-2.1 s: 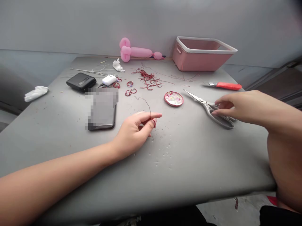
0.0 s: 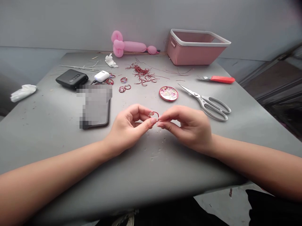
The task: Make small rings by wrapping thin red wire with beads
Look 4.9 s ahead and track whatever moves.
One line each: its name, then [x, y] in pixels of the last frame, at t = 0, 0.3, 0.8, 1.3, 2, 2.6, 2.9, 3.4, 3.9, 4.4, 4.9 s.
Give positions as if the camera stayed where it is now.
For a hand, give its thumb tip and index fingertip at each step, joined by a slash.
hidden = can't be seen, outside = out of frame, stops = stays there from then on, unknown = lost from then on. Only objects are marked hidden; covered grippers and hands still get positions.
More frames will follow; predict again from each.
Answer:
red wire ring with bead and loose wire tail: [154, 116] [155, 119] [157, 123] [154, 124] [158, 128] [158, 127] [160, 126] [156, 125] [151, 121] [155, 124] [162, 128]
left hand: [159, 121]/[151, 118] [160, 124]/[154, 121] [157, 128]/[156, 125] [157, 125]/[152, 119] [157, 134]/[154, 130] [159, 128]/[153, 130] [156, 129]/[154, 128] [157, 126]/[147, 128] [155, 120]/[144, 123] [158, 123]/[151, 120] [160, 130]/[159, 137]
right hand: [158, 124]/[158, 125] [156, 126]/[157, 123] [154, 125]/[161, 128] [156, 127]/[155, 128] [161, 131]/[159, 129] [164, 128]/[162, 130] [165, 124]/[160, 121] [166, 120]/[172, 124] [168, 115]/[179, 122] [164, 126]/[156, 130] [168, 125]/[165, 133]

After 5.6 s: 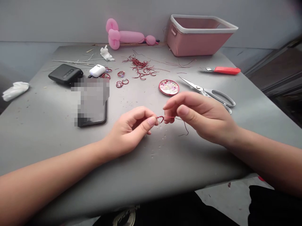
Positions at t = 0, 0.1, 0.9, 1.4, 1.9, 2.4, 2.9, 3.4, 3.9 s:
red wire ring with bead and loose wire tail: [159, 120] [160, 120] [159, 128] [164, 128] [160, 127] [162, 133] [161, 124] [167, 130] [157, 117]
left hand: [156, 120]/[155, 128] [157, 119]/[156, 128] [154, 122]/[155, 133] [159, 123]/[159, 133] [159, 123]/[156, 131] [161, 132]/[157, 140] [159, 130]/[159, 140] [163, 135]/[162, 144] [157, 117]/[155, 124]
right hand: [171, 114]/[166, 113] [168, 125]/[165, 117] [159, 119]/[163, 124] [160, 123]/[163, 126] [160, 125]/[161, 131] [163, 124]/[164, 130] [169, 128]/[162, 135] [170, 134]/[182, 148] [167, 124]/[163, 129]

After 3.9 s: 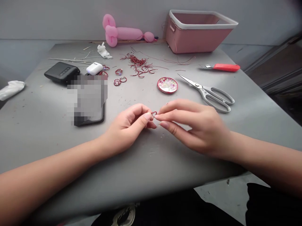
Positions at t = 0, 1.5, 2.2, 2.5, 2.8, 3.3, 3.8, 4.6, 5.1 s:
red wire ring with bead and loose wire tail: [154, 115] [158, 120] [158, 138] [158, 132] [155, 139] [144, 130] [132, 117] [139, 113] [147, 112]
left hand: [154, 116]/[152, 123] [160, 114]/[156, 110] [157, 188]/[164, 174] [157, 190]/[173, 189] [159, 195]/[179, 188] [158, 146]/[171, 154] [158, 138]/[161, 115] [148, 132]/[163, 148] [156, 133]/[154, 142]
right hand: [164, 123]/[160, 127] [158, 129]/[157, 120] [158, 149]/[148, 134] [161, 147]/[150, 131] [158, 147]/[152, 141] [170, 112]/[162, 117] [179, 128]/[170, 137] [178, 133]/[174, 137] [172, 130]/[163, 119]

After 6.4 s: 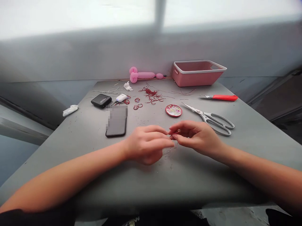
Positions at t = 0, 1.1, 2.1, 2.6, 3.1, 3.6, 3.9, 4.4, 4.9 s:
red wire ring with bead and loose wire tail: [174, 134] [168, 140] [169, 134] [170, 135] [169, 140] [174, 140] [170, 137] [170, 139] [167, 138]
left hand: [158, 148]/[172, 153] [169, 136]/[167, 134] [168, 135]/[160, 135] [163, 137]/[170, 138] [166, 140]/[167, 144] [169, 143]/[172, 146] [164, 138]/[166, 141] [165, 138]/[166, 143] [163, 137]/[163, 142]
right hand: [173, 138]/[170, 135] [177, 141]/[170, 148] [181, 142]/[174, 150] [175, 138]/[174, 140] [172, 140]/[173, 135] [179, 137]/[174, 142] [176, 135]/[170, 138] [172, 140]/[170, 141] [168, 138]/[168, 141]

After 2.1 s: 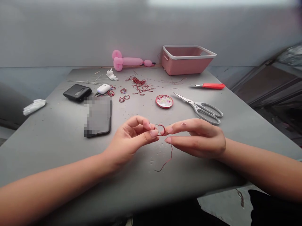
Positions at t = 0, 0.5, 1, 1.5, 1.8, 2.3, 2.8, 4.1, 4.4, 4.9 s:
red wire ring with bead and loose wire tail: [160, 130] [161, 131] [161, 137] [166, 137] [162, 133] [161, 136] [158, 135] [162, 139] [159, 140] [163, 143]
left hand: [159, 132]/[150, 131] [154, 133]/[162, 134] [157, 137]/[158, 141] [161, 140]/[164, 144] [155, 134]/[158, 139] [155, 134]/[157, 140] [153, 133]/[154, 139] [157, 136]/[156, 144] [156, 138]/[153, 146] [158, 142]/[158, 149]
right hand: [174, 138]/[167, 149] [167, 134]/[166, 136] [164, 137]/[165, 130] [173, 133]/[167, 139] [168, 131]/[162, 135] [165, 136]/[162, 138] [160, 135]/[159, 138] [165, 138]/[163, 143] [162, 132]/[165, 138] [169, 117]/[171, 132]

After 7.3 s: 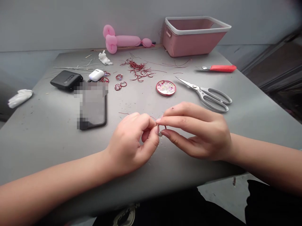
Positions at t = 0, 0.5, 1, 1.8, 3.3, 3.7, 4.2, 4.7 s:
red wire ring with bead and loose wire tail: [161, 129] [163, 133] [160, 126] [159, 128] [161, 135] [161, 143] [163, 137] [160, 134]
left hand: [155, 128]/[152, 139] [158, 134]/[158, 140] [154, 125]/[154, 132] [156, 127]/[155, 133] [162, 132]/[159, 142] [166, 140]/[158, 147] [161, 134]/[155, 144] [156, 132]/[153, 140]
right hand: [166, 129]/[156, 131] [168, 126]/[165, 133] [163, 130]/[157, 128] [162, 128]/[157, 125] [170, 141]/[174, 148] [171, 152]/[177, 160] [171, 130]/[170, 138] [164, 122]/[166, 131]

